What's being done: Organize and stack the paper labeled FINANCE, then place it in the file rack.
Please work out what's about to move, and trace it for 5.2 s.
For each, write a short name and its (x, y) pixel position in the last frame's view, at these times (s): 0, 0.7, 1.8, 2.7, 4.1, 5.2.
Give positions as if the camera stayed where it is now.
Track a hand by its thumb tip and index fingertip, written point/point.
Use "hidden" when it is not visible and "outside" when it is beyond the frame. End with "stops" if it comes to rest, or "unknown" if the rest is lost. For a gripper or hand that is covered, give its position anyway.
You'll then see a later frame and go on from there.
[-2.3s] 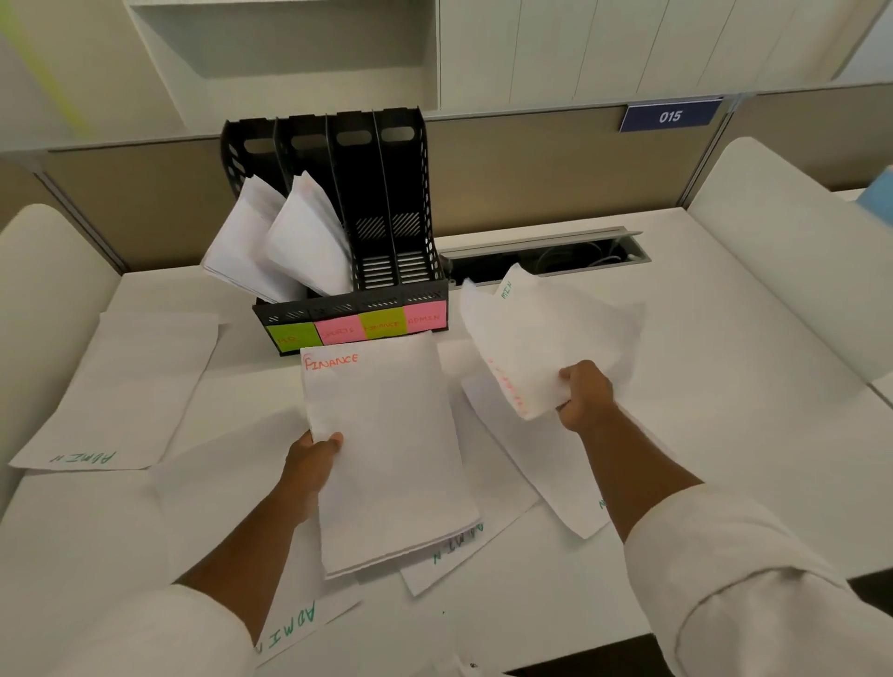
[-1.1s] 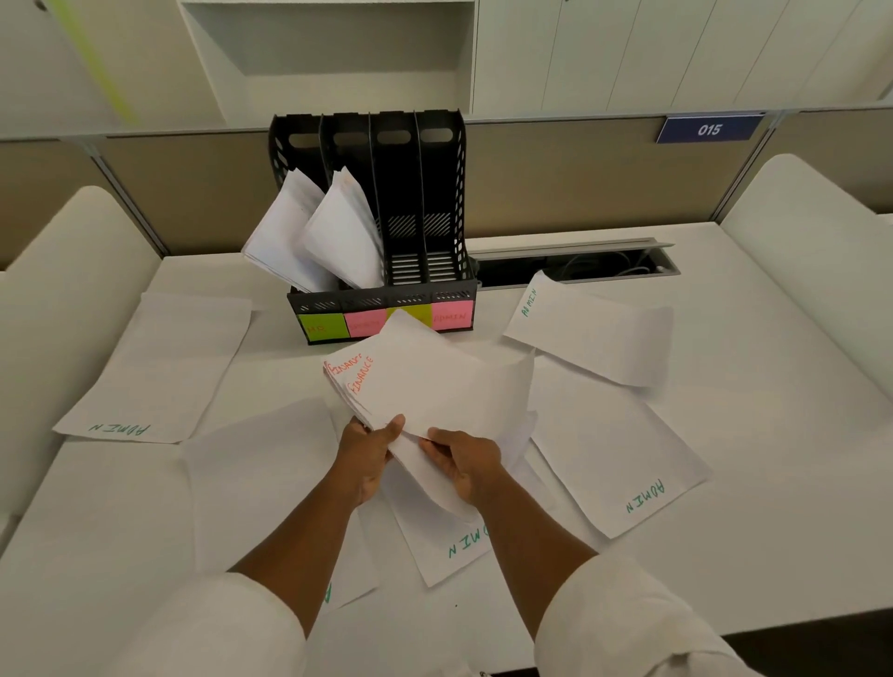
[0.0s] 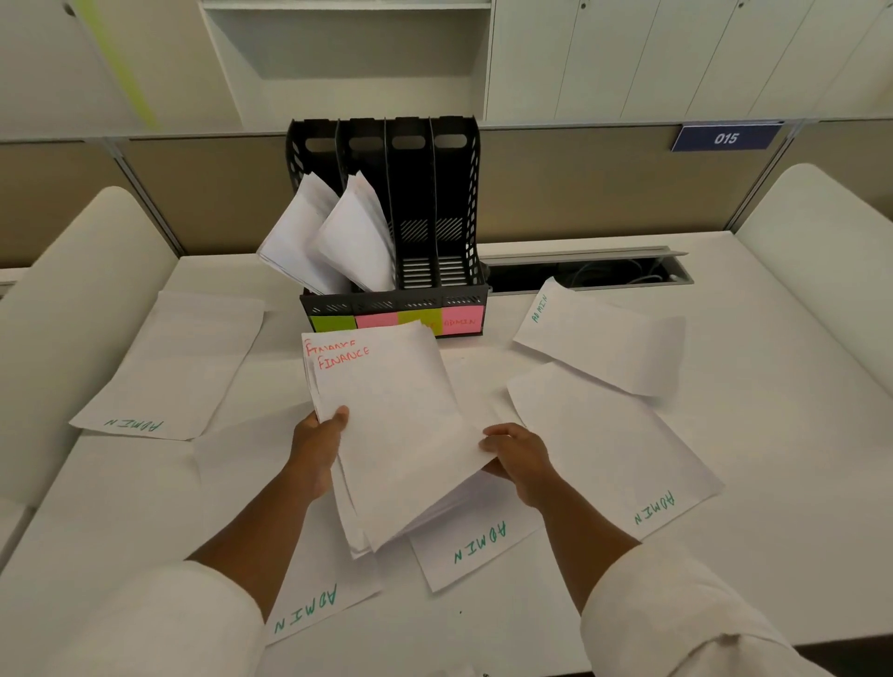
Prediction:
stack of FINANCE papers: (391, 444) (407, 412) (401, 344) (400, 347) (413, 216) (413, 205)
left hand: (344, 408)/(344, 408) (357, 366)/(358, 379) (378, 334)/(350, 318) (319, 274)/(344, 286) (373, 332)/(353, 316) (424, 372)/(403, 347)
right hand: (485, 445)/(482, 437) (444, 405)/(452, 396) (445, 348)/(448, 329) (448, 363)/(454, 350) (458, 244)/(445, 249) (428, 236)/(425, 236)

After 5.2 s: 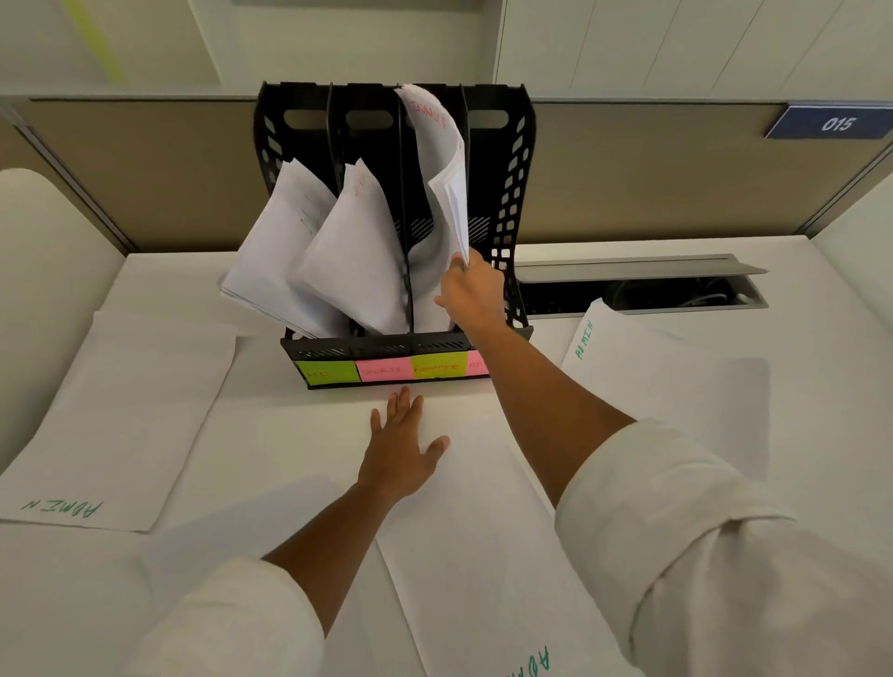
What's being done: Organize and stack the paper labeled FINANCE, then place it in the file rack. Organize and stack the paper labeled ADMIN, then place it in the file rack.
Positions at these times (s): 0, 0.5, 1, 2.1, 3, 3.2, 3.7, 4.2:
stack of FINANCE papers: (438, 216) (431, 253) (417, 258) stops
ADMIN paper sheet: (488, 565) (488, 565) (462, 534) (435, 474) (466, 476) (447, 487) (415, 540) (400, 506)
ADMIN paper sheet: (251, 551) (251, 551) (251, 551) (251, 551) (361, 591) (365, 572) (404, 534) hidden
stack of ADMIN papers: hidden hidden hidden hidden hidden hidden (417, 565) (399, 529)
left hand: (444, 430)/(415, 390) (441, 441)/(434, 437) (394, 444)/(393, 444) (284, 562)/(292, 517) (334, 533)/(332, 522) (319, 514)/(311, 518) (340, 511)/(345, 506) (327, 508)/(325, 495)
right hand: (457, 260)/(451, 256) (436, 299)/(452, 285) (509, 386)/(505, 388) (510, 527)/(518, 499) (536, 526)/(535, 506) (527, 525)/(528, 503) (502, 532)/(490, 513) (466, 506)/(490, 502)

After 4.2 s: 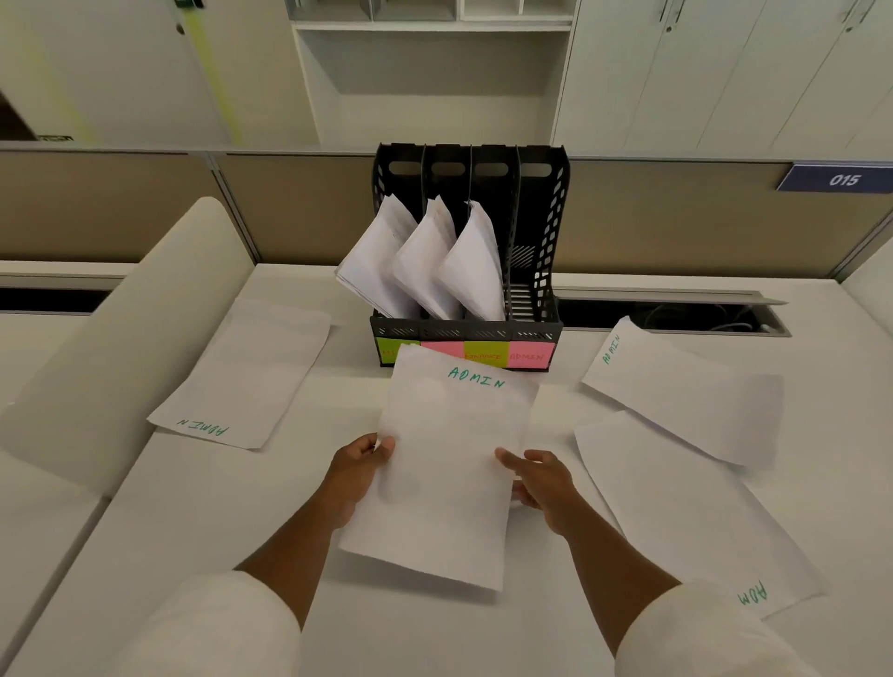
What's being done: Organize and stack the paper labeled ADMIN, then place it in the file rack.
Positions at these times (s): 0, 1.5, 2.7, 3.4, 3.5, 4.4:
ADMIN paper sheet: (444, 463) (420, 456) hidden hidden hidden hidden
ADMIN paper sheet: (246, 373) (247, 371) (403, 465) hidden hidden hidden
stack of ADMIN papers: (444, 466) (418, 454) (412, 466) (456, 475) (461, 474) (474, 479)
left hand: (392, 439)/(389, 437) (249, 414)/(235, 425) (328, 409)/(326, 407) (422, 429)/(411, 431) (427, 429)/(417, 430) (440, 429)/(430, 431)
right hand: (498, 452)/(519, 459) (476, 445)/(470, 444) (479, 453)/(472, 449) (534, 403)/(536, 413) (554, 401)/(559, 401) (624, 408)/(624, 406)

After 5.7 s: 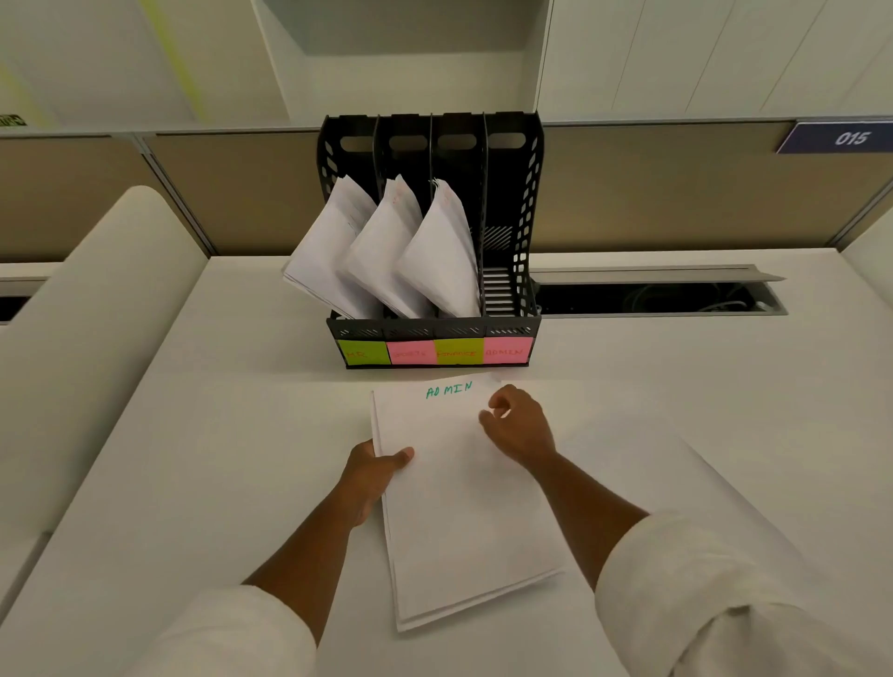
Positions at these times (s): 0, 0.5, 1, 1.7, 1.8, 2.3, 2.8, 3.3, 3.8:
ADMIN paper sheet: (670, 503) (650, 523) (545, 479) (347, 426) (359, 458) (345, 560) hidden hidden hidden
stack of ADMIN papers: (463, 500) (466, 501) (436, 498) (381, 538) (373, 539) (368, 511) (383, 490) (395, 459) (387, 385)
left hand: (412, 450)/(401, 447) (409, 453)/(400, 448) (386, 450)/(377, 446) (328, 487)/(321, 487) (320, 492)/(314, 490) (320, 495)/(311, 497) (318, 467)/(320, 458) (356, 430)/(345, 420) (368, 375)/(338, 347)
right hand: (484, 413)/(491, 411) (576, 449)/(556, 443) (476, 387)/(468, 384) (474, 394)/(477, 377) (470, 438)/(481, 414) (459, 504)/(449, 467) (426, 461)/(452, 443) (416, 435)/(428, 411) (423, 393)/(424, 350)

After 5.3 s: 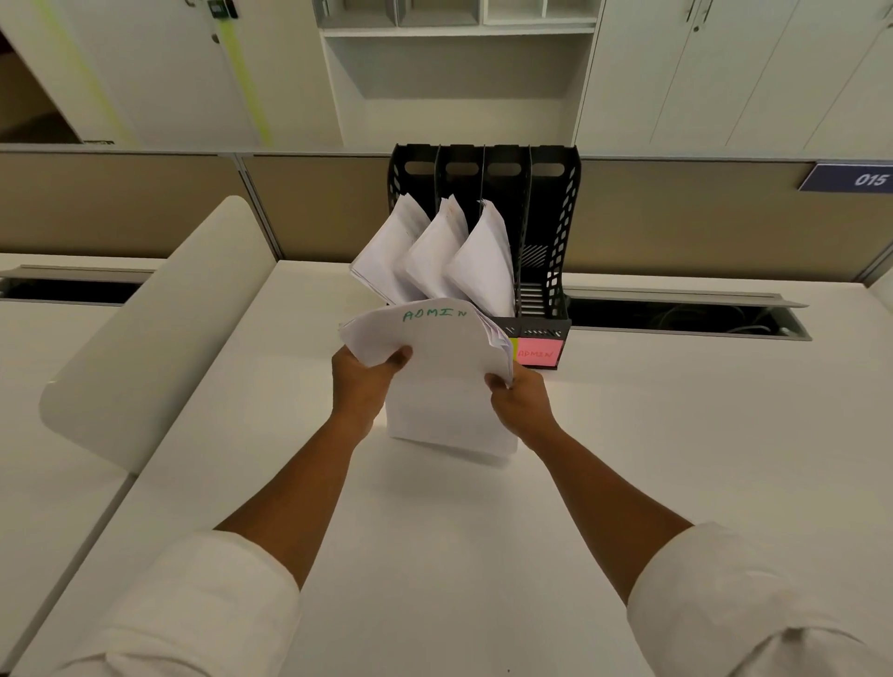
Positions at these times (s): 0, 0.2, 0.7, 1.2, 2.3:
stack of ADMIN papers: (444, 377) (447, 368) (450, 375) (502, 249) (551, 219)
left hand: (412, 349)/(380, 324) (415, 340)/(385, 314) (421, 345)/(405, 320) (424, 342)/(407, 323) (471, 397)/(459, 375)
right hand: (492, 379)/(488, 369) (496, 371)/(491, 360) (500, 367)/(499, 373) (568, 279)/(559, 285) (577, 242)/(569, 241)

